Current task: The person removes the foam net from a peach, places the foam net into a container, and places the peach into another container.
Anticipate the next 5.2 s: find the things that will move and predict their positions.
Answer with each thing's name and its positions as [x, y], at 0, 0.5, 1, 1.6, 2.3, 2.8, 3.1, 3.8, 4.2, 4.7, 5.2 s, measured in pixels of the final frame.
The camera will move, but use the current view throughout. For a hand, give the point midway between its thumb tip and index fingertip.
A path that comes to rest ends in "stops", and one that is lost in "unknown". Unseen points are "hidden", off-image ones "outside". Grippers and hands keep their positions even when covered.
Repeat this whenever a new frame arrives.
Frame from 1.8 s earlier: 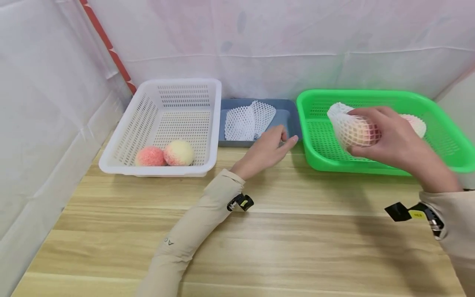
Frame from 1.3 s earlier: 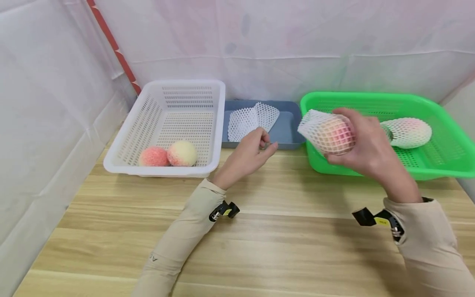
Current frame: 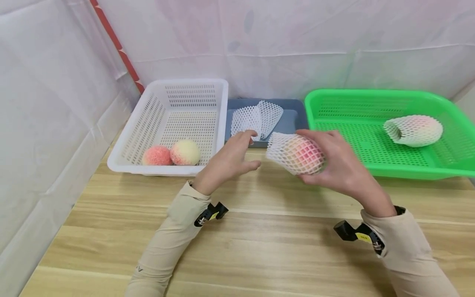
yellow-pink peach: [304, 155] [299, 159] [290, 166] [286, 171] [282, 177] [288, 173] stops
white foam net sleeve: [295, 153] [291, 157] [283, 165] [279, 171] [275, 176] [283, 172] stops
left hand: [266, 149] [262, 150] [264, 155] [265, 165] [266, 168] [267, 169] [268, 169] [270, 166] [269, 165] unknown
right hand: [309, 155] [301, 160] [294, 167] [290, 173] [288, 178] [293, 174] [305, 167] [312, 167] [316, 165] [323, 163] [328, 161]

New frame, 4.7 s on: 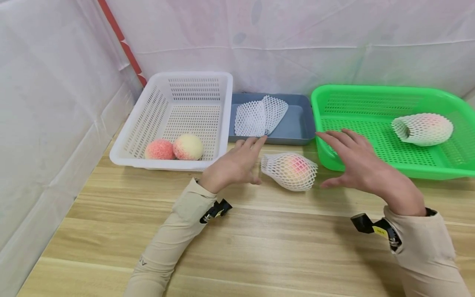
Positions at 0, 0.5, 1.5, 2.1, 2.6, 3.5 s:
yellow-pink peach: [296, 172] [296, 172] [296, 172] [286, 173] [285, 170] [295, 121]
white foam net sleeve: [290, 171] [290, 171] [290, 171] [280, 172] [278, 169] [284, 121]
right hand: [329, 160] [335, 158] [311, 168] [296, 174] [291, 171] [299, 123]

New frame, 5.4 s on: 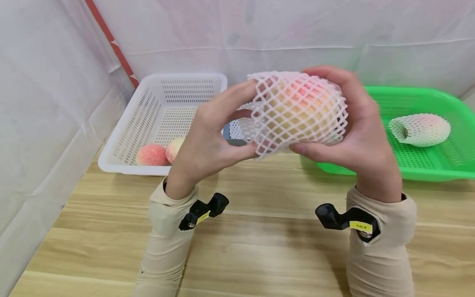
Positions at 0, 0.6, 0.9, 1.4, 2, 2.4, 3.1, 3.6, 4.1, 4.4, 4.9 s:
yellow-pink peach: [306, 108] [292, 110] [289, 111] [286, 109] [283, 109] [280, 109] [275, 114] [273, 114] [268, 119] [267, 120] [266, 125]
white foam net sleeve: [295, 111] [289, 114] [286, 114] [284, 113] [281, 112] [279, 111] [275, 114] [274, 114] [270, 118] [267, 119] [266, 123]
left hand: [274, 115] [277, 120] [275, 121] [270, 120] [270, 117] [268, 116] [269, 120] [268, 121] [263, 127] [265, 125] [271, 130]
right hand: [308, 110] [304, 112] [301, 112] [300, 110] [299, 108] [299, 106] [297, 108] [296, 107] [291, 112] [289, 111] [293, 109]

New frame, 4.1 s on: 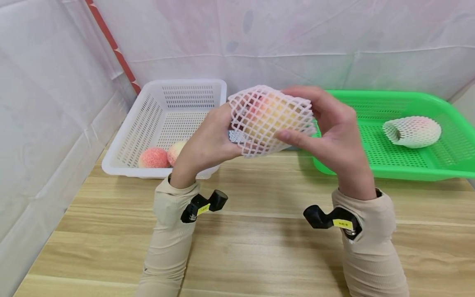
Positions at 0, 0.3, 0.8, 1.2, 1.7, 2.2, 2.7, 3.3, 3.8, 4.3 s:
yellow-pink peach: [269, 120] [267, 121] [267, 126] [268, 129] [267, 128] [261, 123] [257, 122] [252, 119] [247, 115] [242, 112]
white foam net sleeve: [270, 120] [268, 120] [267, 125] [268, 127] [271, 127] [272, 122] [278, 118] [282, 116] [283, 113] [283, 111]
left hand: [264, 129] [265, 127] [271, 131] [276, 133] [270, 133] [263, 130] [261, 126] [258, 121] [253, 118] [250, 114]
right hand: [290, 114] [288, 113] [292, 110] [296, 112] [305, 105] [311, 102] [317, 98] [322, 96] stops

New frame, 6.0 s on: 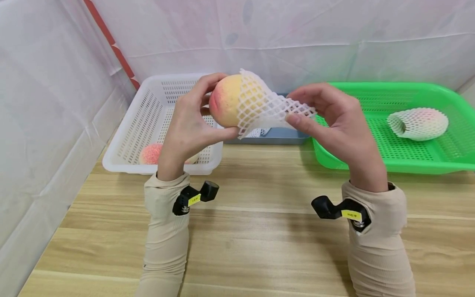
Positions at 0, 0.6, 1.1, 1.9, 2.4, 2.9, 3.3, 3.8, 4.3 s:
white foam net sleeve: [271, 107] [281, 110] [288, 102] [287, 100] [287, 109] [285, 112] [285, 110] [281, 116] [279, 118]
right hand: [298, 108] [305, 103] [314, 95] [302, 95] [293, 109] [292, 115] [290, 114] [288, 125] [285, 137]

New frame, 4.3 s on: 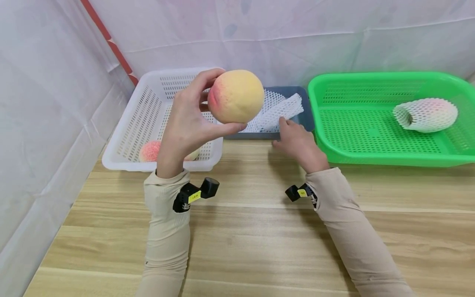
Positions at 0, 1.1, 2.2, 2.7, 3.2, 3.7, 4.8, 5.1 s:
yellow-pink peach: [236, 97] [232, 97] [203, 111] [201, 116] [202, 121] stops
left hand: [243, 101] [239, 101] [206, 113] [204, 118] [205, 122] [206, 122] [208, 124] [212, 123]
right hand: [286, 131] [289, 141] [279, 128] [273, 122] [263, 127] [262, 130] stops

